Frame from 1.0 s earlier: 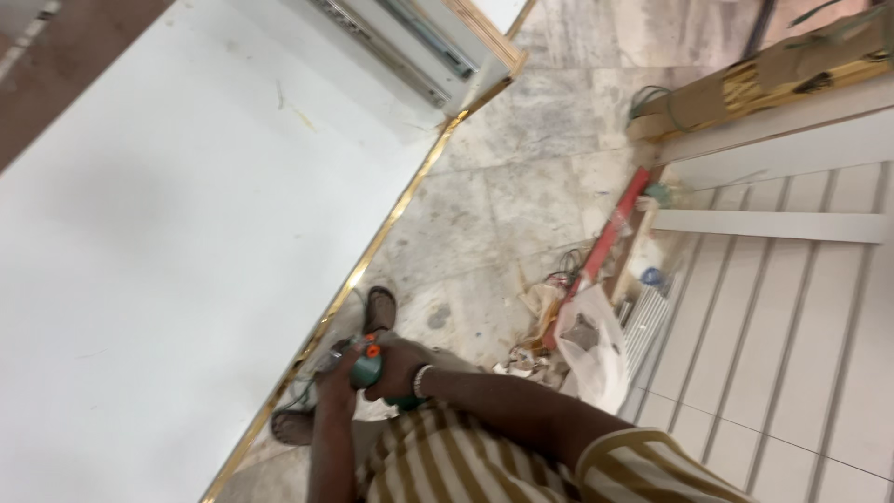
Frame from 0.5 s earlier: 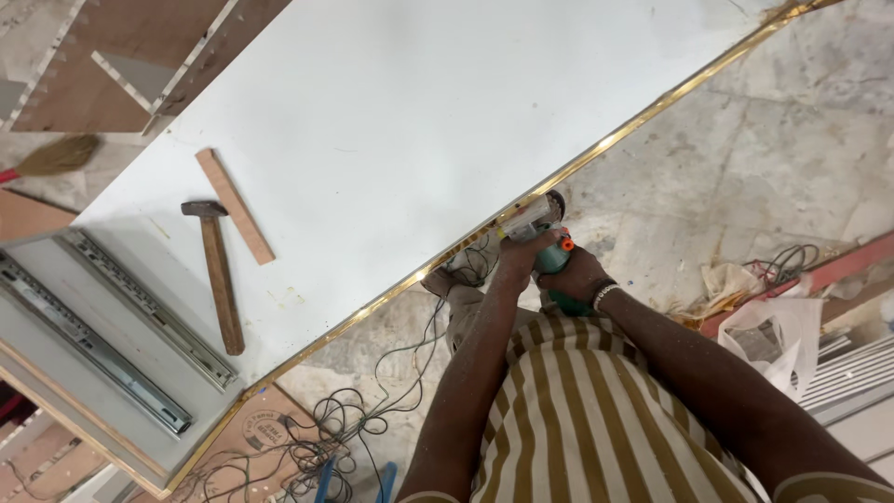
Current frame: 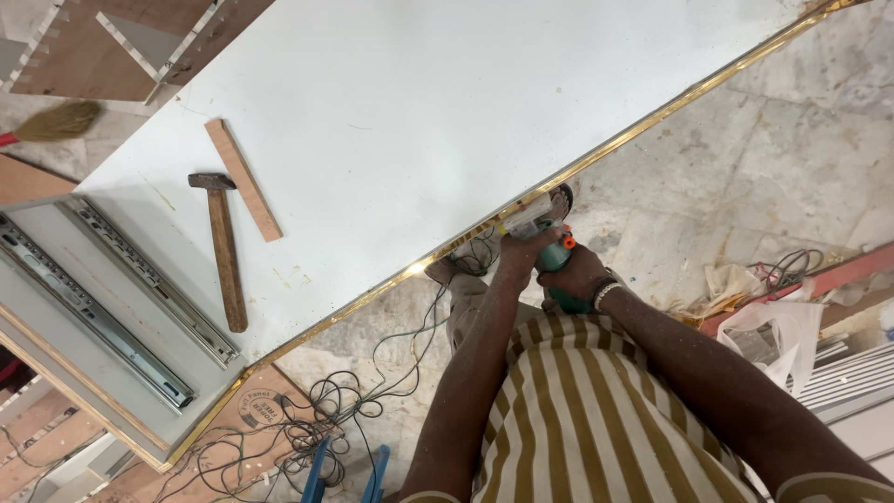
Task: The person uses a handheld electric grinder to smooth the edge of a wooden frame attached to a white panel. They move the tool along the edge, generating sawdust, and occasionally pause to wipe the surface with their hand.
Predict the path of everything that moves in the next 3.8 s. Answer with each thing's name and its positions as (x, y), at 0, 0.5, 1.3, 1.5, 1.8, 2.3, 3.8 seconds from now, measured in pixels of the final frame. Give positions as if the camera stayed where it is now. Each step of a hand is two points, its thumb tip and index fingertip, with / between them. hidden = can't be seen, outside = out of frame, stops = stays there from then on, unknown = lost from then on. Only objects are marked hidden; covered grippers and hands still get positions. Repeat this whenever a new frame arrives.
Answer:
green electric edge trimmer: (552, 253) (514, 272) (535, 267) (536, 265) (538, 260) (552, 250) (589, 233)
left hand: (554, 232)/(546, 227) (517, 253)/(509, 240) (538, 247)/(533, 240) (540, 245)/(533, 236) (541, 241)/(536, 232) (556, 231)/(548, 222) (598, 212)/(586, 204)
right hand: (540, 282)/(556, 258) (505, 299)/(520, 272) (522, 295)/(535, 267) (526, 293)/(539, 271) (527, 290)/(543, 269) (541, 280)/(556, 260) (578, 265)/(588, 244)

